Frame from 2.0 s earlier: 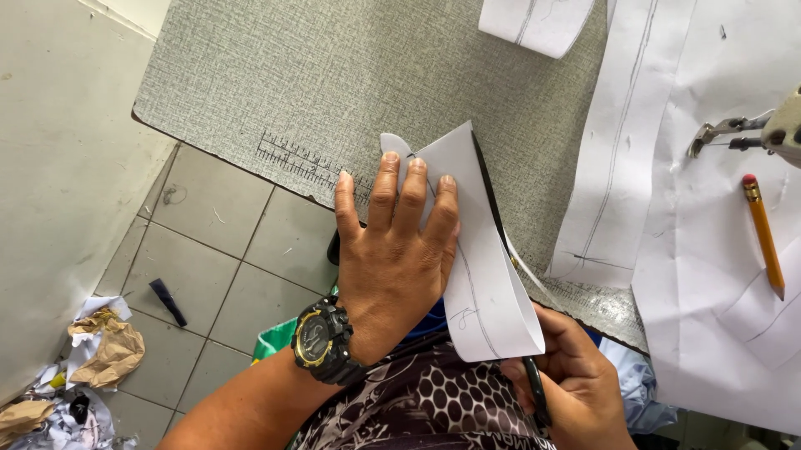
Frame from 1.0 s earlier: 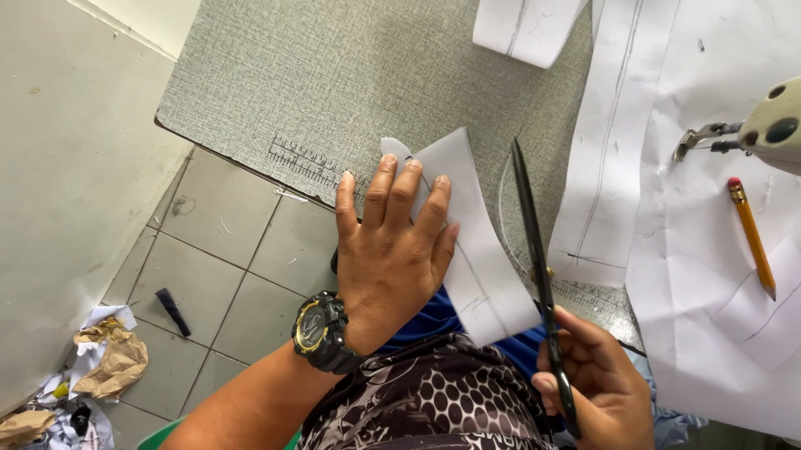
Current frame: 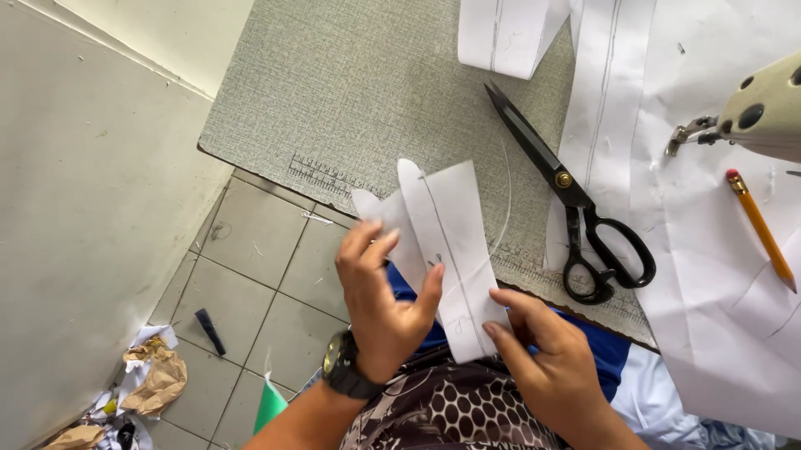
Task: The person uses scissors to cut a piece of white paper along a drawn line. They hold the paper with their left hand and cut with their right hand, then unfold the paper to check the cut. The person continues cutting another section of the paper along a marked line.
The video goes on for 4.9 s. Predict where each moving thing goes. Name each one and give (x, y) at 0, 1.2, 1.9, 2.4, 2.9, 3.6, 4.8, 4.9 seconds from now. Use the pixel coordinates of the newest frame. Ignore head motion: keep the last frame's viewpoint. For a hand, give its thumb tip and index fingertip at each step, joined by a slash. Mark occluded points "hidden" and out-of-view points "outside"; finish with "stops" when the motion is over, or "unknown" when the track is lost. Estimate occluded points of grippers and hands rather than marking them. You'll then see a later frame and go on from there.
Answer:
white paper collar pattern with rounded tabs: (451, 256) (532, 348) (540, 356) (542, 354) (541, 354) (542, 350) (529, 343) (525, 333)
left hand: (441, 262)/(395, 233) (518, 335)/(515, 341) (525, 334)/(528, 343) (528, 331)/(529, 342) (528, 332)/(531, 340) (526, 324)/(525, 341) (516, 309)/(514, 315) (509, 299)/(506, 309)
right hand: (488, 336)/(492, 298) (556, 372)/(562, 314) (560, 351)/(551, 338) (561, 349)/(552, 335) (562, 351)/(551, 337) (558, 342)/(546, 331) (557, 330)/(538, 315) (567, 330)/(553, 309)

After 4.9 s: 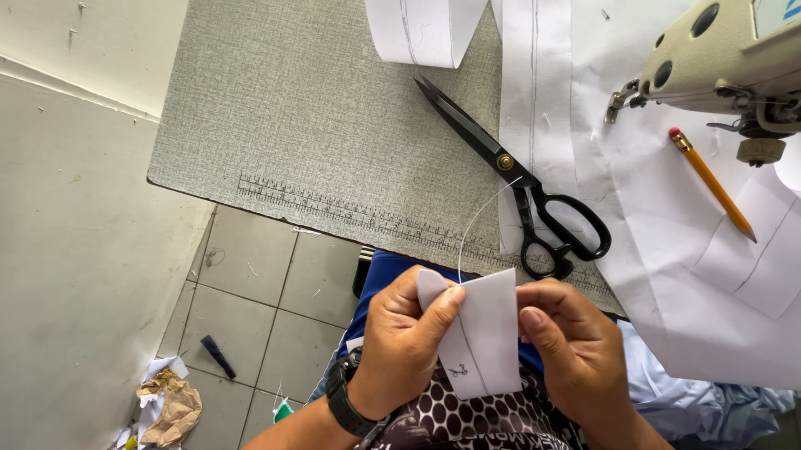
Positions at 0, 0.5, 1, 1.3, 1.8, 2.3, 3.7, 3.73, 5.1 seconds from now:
white paper collar pattern with rounded tabs: (478, 329) (476, 333) (479, 328) (489, 334) (503, 340) (505, 339) (504, 336) (504, 336) (497, 334)
left hand: (458, 297)/(457, 308) (456, 298)/(455, 307) (457, 297)/(456, 307) (459, 312)/(461, 309) (463, 302)/(464, 285) (464, 294)/(475, 310) (467, 298)/(475, 306) (467, 300)/(475, 305) (489, 303)/(487, 300)
right hand: (528, 320)/(514, 300) (532, 312)/(519, 284) (516, 315)/(500, 284) (513, 307)/(498, 296) (536, 307)/(523, 296) (539, 308)/(529, 295) (541, 308)/(529, 295) (541, 308)/(528, 295) (517, 302)/(503, 294)

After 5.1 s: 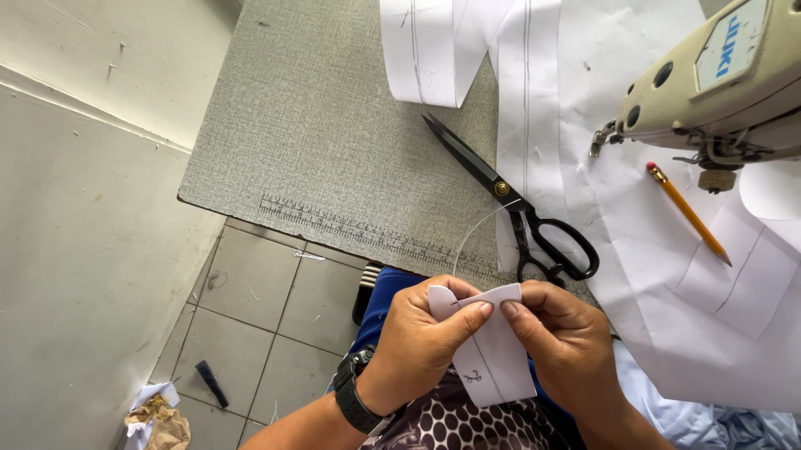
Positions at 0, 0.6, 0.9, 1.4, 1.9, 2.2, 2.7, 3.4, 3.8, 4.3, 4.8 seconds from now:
black tailor's scissors: (503, 190) (505, 185) (516, 210) (514, 298) (484, 256) (522, 309) (515, 300) (514, 306) (514, 305) (515, 304) (523, 311)
white paper collar pattern with rounded tabs: (492, 344) (464, 317) (457, 318) (474, 334) (476, 346) (475, 333) (471, 335) (469, 336) stops
left hand: (484, 313)/(483, 312) (447, 278)/(447, 273) (435, 274)/(434, 268) (457, 277)/(458, 271) (473, 301)/(472, 293) (452, 275)/(454, 272) (455, 279)/(453, 276) (453, 278)/(449, 277) stops
right hand: (510, 315)/(497, 308) (536, 263)/(538, 219) (542, 299)/(536, 231) (541, 437)/(500, 346) (491, 404)/(497, 332) (522, 410)/(504, 360) (549, 413)/(507, 356) (522, 411)/(514, 354) (528, 418)/(516, 355) (522, 409)/(519, 359) (533, 418)/(525, 353)

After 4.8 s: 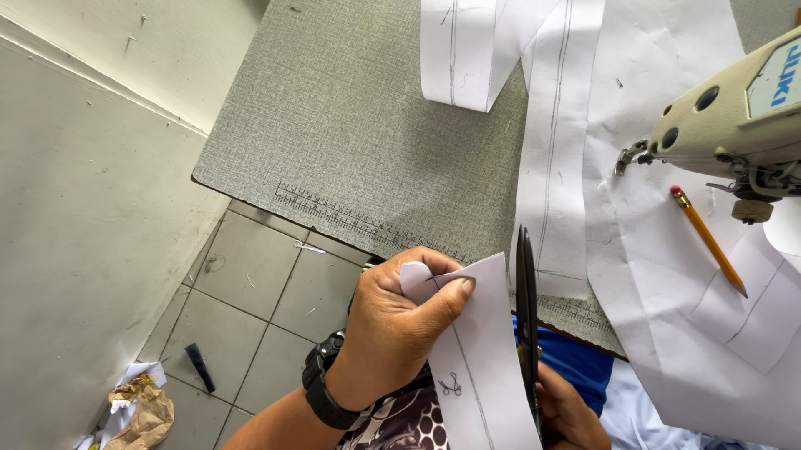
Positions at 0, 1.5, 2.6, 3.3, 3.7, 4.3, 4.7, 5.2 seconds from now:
black tailor's scissors: (529, 328) (563, 213) stops
white paper collar pattern with rounded tabs: (478, 350) (483, 366) (507, 334) (504, 339) (488, 342) (552, 310) (591, 312) (545, 268)
left hand: (466, 291)/(462, 290) (477, 341)/(475, 340) (490, 325)/(476, 325) (502, 332)/(507, 323) (486, 316)/(489, 307) (481, 323)/(462, 235) (458, 310)/(469, 290) (378, 205)/(380, 188)
right hand: (530, 435)/(526, 369) (550, 336)/(535, 296) (625, 347)/(543, 299) (547, 321)/(532, 312) (539, 328)/(527, 308) (695, 295)/(698, 274) (795, 325)/outside (697, 327)/(711, 325)

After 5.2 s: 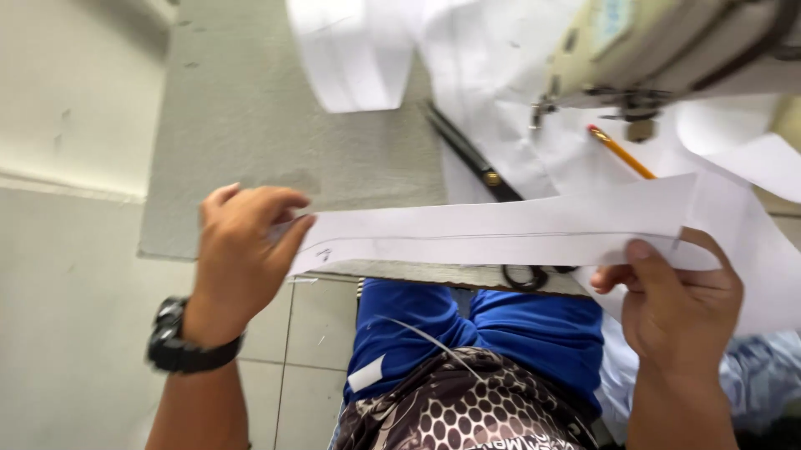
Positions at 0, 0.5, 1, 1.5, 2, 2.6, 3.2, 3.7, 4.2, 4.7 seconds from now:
black tailor's scissors: (492, 179) (492, 179) (487, 167) (495, 175) (556, 219) (501, 270) (427, 321) (491, 252) (471, 306) (513, 351)
white paper collar pattern with rounded tabs: (488, 234) (451, 242) (410, 133) (467, 143) (487, 129) stops
white paper strip with pencil lines: (353, 53) (353, 53) (353, 53) (353, 53) (323, 6) (224, 138) (291, 238) (403, 351) (287, 206) (342, 221)
left hand: (313, 222)/(309, 206) (436, 292)/(418, 198) (400, 129)/(396, 118) (477, 11)/outside (306, 79)/(228, 28) (247, 203)/(106, 164) (327, 266)/(280, 234) (358, 429)/(376, 378) (267, 201)/(257, 201) (348, 225)/(347, 197)
right hand: (641, 248)/(653, 242) (541, 251)/(532, 237) (517, 251)/(536, 197) (525, 253)/(521, 211) (581, 302)/(583, 248) (559, 362)/(535, 305) (471, 400)/(448, 338) (511, 377)/(502, 292) (491, 402)/(486, 320) (571, 415)/(543, 388)

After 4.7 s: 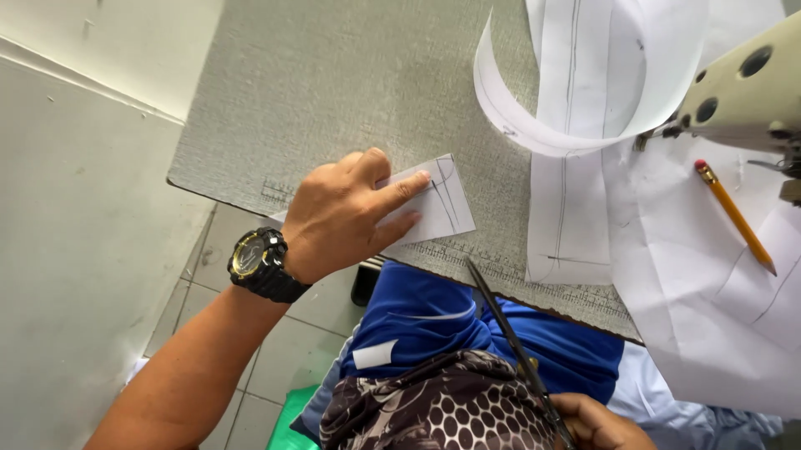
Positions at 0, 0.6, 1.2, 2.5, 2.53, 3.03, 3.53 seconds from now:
black tailor's scissors: (523, 360) (510, 360) (508, 354) (505, 344) (505, 344) (507, 346) (516, 362)
white paper strip with pencil lines: (423, 204) (437, 216) (434, 216) (439, 224) (439, 224) (438, 228) (457, 260)
left hand: (416, 205)/(424, 174) (435, 232)/(439, 196) (433, 232)/(436, 196) (439, 242)/(443, 206) (439, 242)/(443, 206) (439, 245)/(443, 207) (437, 254)/(438, 248)
right hand: (567, 436)/(543, 402) outside/(517, 402) outside/(514, 397) (502, 439)/(512, 389) (501, 439)/(511, 389) (504, 438)/(510, 389) (545, 437)/(519, 409)

